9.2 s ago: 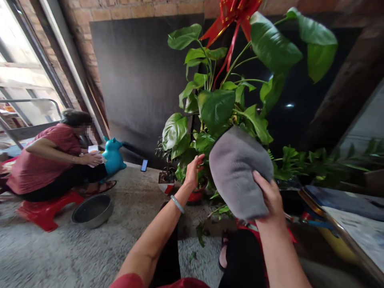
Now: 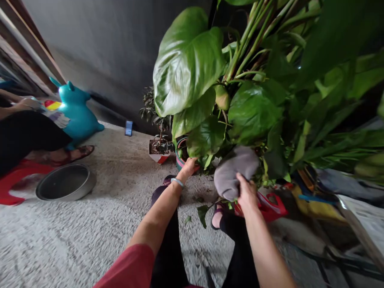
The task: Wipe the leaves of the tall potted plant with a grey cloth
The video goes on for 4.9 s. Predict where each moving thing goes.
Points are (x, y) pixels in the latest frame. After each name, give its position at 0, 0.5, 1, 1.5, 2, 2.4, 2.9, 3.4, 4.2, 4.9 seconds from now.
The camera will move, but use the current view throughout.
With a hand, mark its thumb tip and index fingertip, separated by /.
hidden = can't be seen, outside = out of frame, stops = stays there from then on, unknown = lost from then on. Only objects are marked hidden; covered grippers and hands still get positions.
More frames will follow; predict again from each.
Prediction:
grey cloth: (235, 172) (247, 187) (233, 235) (260, 232) (215, 228) (275, 189) (253, 176) (233, 191) (199, 112) (204, 185)
left hand: (200, 155)/(199, 155) (206, 158)/(208, 160) (208, 184)/(213, 185) (242, 256)/(218, 195) (218, 217)/(210, 198) (290, 194)/(275, 176) (256, 174)/(264, 156) (240, 180)/(249, 167) (212, 105)/(220, 37) (205, 181)/(214, 172)
right hand: (238, 172)/(237, 173) (253, 186)/(251, 187) (249, 226)/(238, 220) (258, 245)/(256, 225) (267, 192)/(257, 181) (243, 177)/(239, 175) (242, 184)/(235, 181) (243, 184)/(236, 181) (238, 182)/(232, 178) (244, 179)/(243, 177)

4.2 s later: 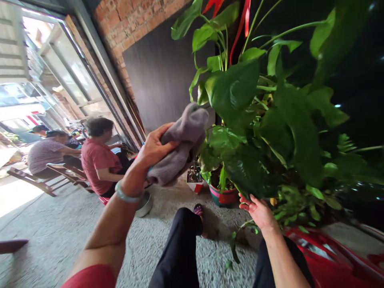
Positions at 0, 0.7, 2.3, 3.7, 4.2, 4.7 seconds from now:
grey cloth: (180, 145) (211, 192) (221, 215) (253, 235) (316, 245) outside
left hand: (181, 142)/(183, 127) (213, 189)/(218, 182) (222, 208)/(224, 205) (261, 222)/(259, 204) (309, 190)/(292, 165) (267, 135)/(264, 138)
right hand: (248, 195)/(246, 193) (258, 194)/(259, 194) (260, 196)/(261, 197) (264, 285)/(278, 230) unknown

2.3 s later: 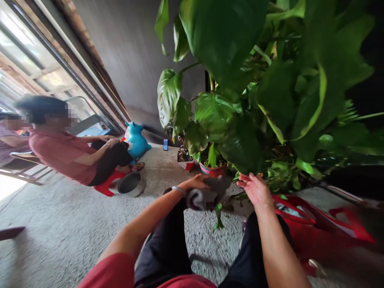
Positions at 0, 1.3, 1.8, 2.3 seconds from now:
grey cloth: (208, 194) (237, 229) (321, 257) hidden
left hand: (209, 187)/(211, 184) (247, 214)/(246, 191) (318, 177)/(292, 141) (265, 101)/(260, 105)
right hand: (247, 174)/(248, 175) outside/(267, 225) unknown

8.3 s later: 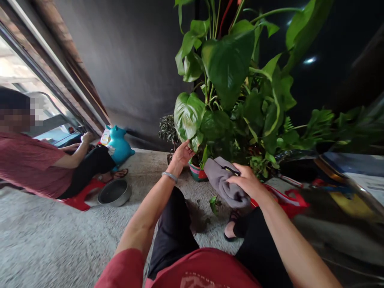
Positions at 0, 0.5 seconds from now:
grey cloth: (226, 182) (244, 200)
left hand: (191, 140)/(190, 141) (200, 164)/(203, 165)
right hand: (227, 175)/(225, 171) (245, 198)/(244, 185)

